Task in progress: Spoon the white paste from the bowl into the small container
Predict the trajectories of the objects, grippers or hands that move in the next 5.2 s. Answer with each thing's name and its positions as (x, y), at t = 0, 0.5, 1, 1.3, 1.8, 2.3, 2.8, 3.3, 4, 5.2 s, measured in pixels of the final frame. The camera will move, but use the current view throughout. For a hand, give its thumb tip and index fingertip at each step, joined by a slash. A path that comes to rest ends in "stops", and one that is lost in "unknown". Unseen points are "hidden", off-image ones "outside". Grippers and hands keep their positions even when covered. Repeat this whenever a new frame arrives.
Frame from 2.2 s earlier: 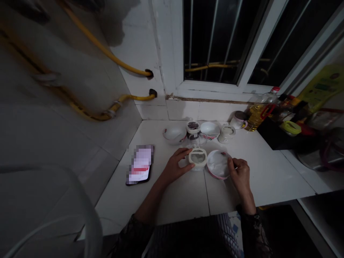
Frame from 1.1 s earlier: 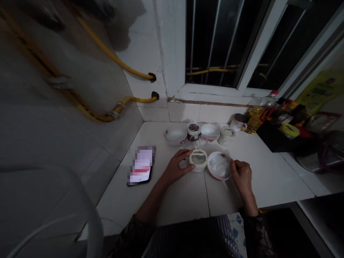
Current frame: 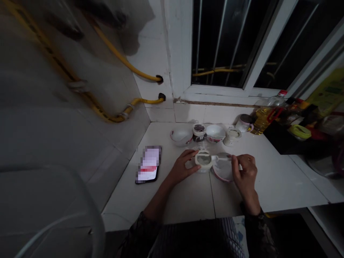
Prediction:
small white plastic spoon: (224, 158) (236, 170) (235, 170) (236, 169) (235, 169) (237, 167) (216, 163) (230, 169) (231, 169) (234, 165)
right hand: (233, 157)/(232, 166) (242, 164)/(245, 175) (241, 163)/(243, 176) (243, 164)/(246, 177) (240, 164)/(241, 176) (244, 162)/(248, 176) (217, 161)/(217, 167) (234, 163)/(234, 174) (234, 163)/(239, 177) (240, 158)/(239, 166)

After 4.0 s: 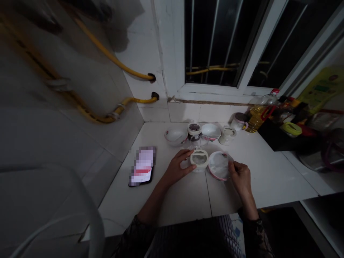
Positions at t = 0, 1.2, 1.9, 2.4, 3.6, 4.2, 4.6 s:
small white plastic spoon: (226, 167) (229, 164) (223, 165) (228, 165) (237, 166) (227, 167) (230, 165)
right hand: (229, 162)/(234, 175) (235, 156)/(235, 164) (227, 159)/(227, 170) (234, 160)/(238, 174) (241, 160)/(243, 169) (231, 161)/(234, 175) (235, 161)/(240, 174)

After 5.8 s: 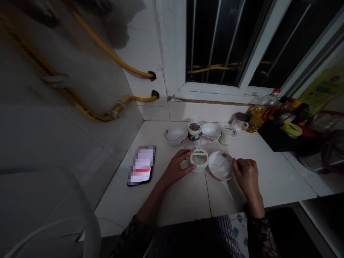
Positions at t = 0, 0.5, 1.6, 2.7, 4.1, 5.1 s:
small white plastic spoon: (229, 165) (223, 162) (230, 164) (230, 168) (223, 155) (229, 167)
right hand: (233, 159)/(234, 169) (226, 156)/(225, 167) (236, 159)/(238, 172) (234, 162)/(236, 172) (232, 153)/(230, 163) (232, 161)/(233, 172)

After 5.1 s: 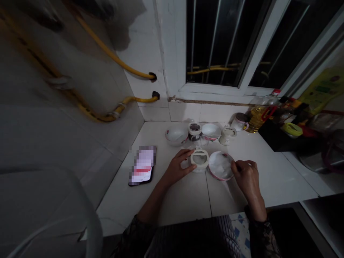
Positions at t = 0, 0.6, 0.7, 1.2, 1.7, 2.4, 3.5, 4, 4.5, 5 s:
small white plastic spoon: (228, 167) (226, 168) (226, 169) (230, 166) (218, 156) (225, 165) (224, 167) (228, 162) (213, 159) (206, 154)
right hand: (232, 161)/(233, 172) (229, 162)/(232, 174) (228, 162)/(231, 174) (236, 160)/(239, 174) (225, 155)/(223, 164) (228, 159)/(228, 168) (226, 159)/(230, 172) (233, 158)/(236, 171) (216, 159)/(216, 166) (205, 152)/(208, 159)

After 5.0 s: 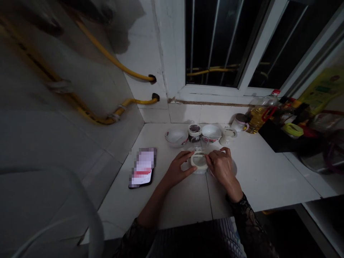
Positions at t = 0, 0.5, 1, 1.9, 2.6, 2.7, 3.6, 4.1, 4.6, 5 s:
small white plastic spoon: (206, 156) (214, 160) (230, 170) (233, 169) (214, 160) (210, 162) (226, 169) (232, 168) (210, 162) (230, 163)
right hand: (205, 154)/(209, 161) (219, 156)/(220, 165) (233, 164)/(237, 176) (238, 163)/(242, 176) (221, 159)/(220, 167) (211, 162)/(212, 168) (228, 163)/(232, 177) (236, 162)/(242, 176) (215, 160)/(216, 169) (235, 158)/(237, 168)

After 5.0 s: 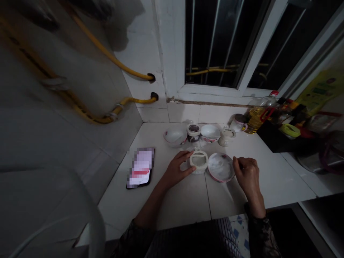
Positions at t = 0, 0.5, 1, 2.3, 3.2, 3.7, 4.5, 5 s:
small white plastic spoon: (228, 163) (220, 165) (221, 165) (214, 158) (225, 169) (227, 168) (230, 163) (216, 161)
right hand: (234, 158)/(235, 168) (223, 158)/(224, 170) (220, 159)/(222, 168) (221, 158)/(219, 166) (226, 162)/(233, 176) (230, 162)/(235, 175) (236, 158)/(239, 172) (221, 160)/(221, 169)

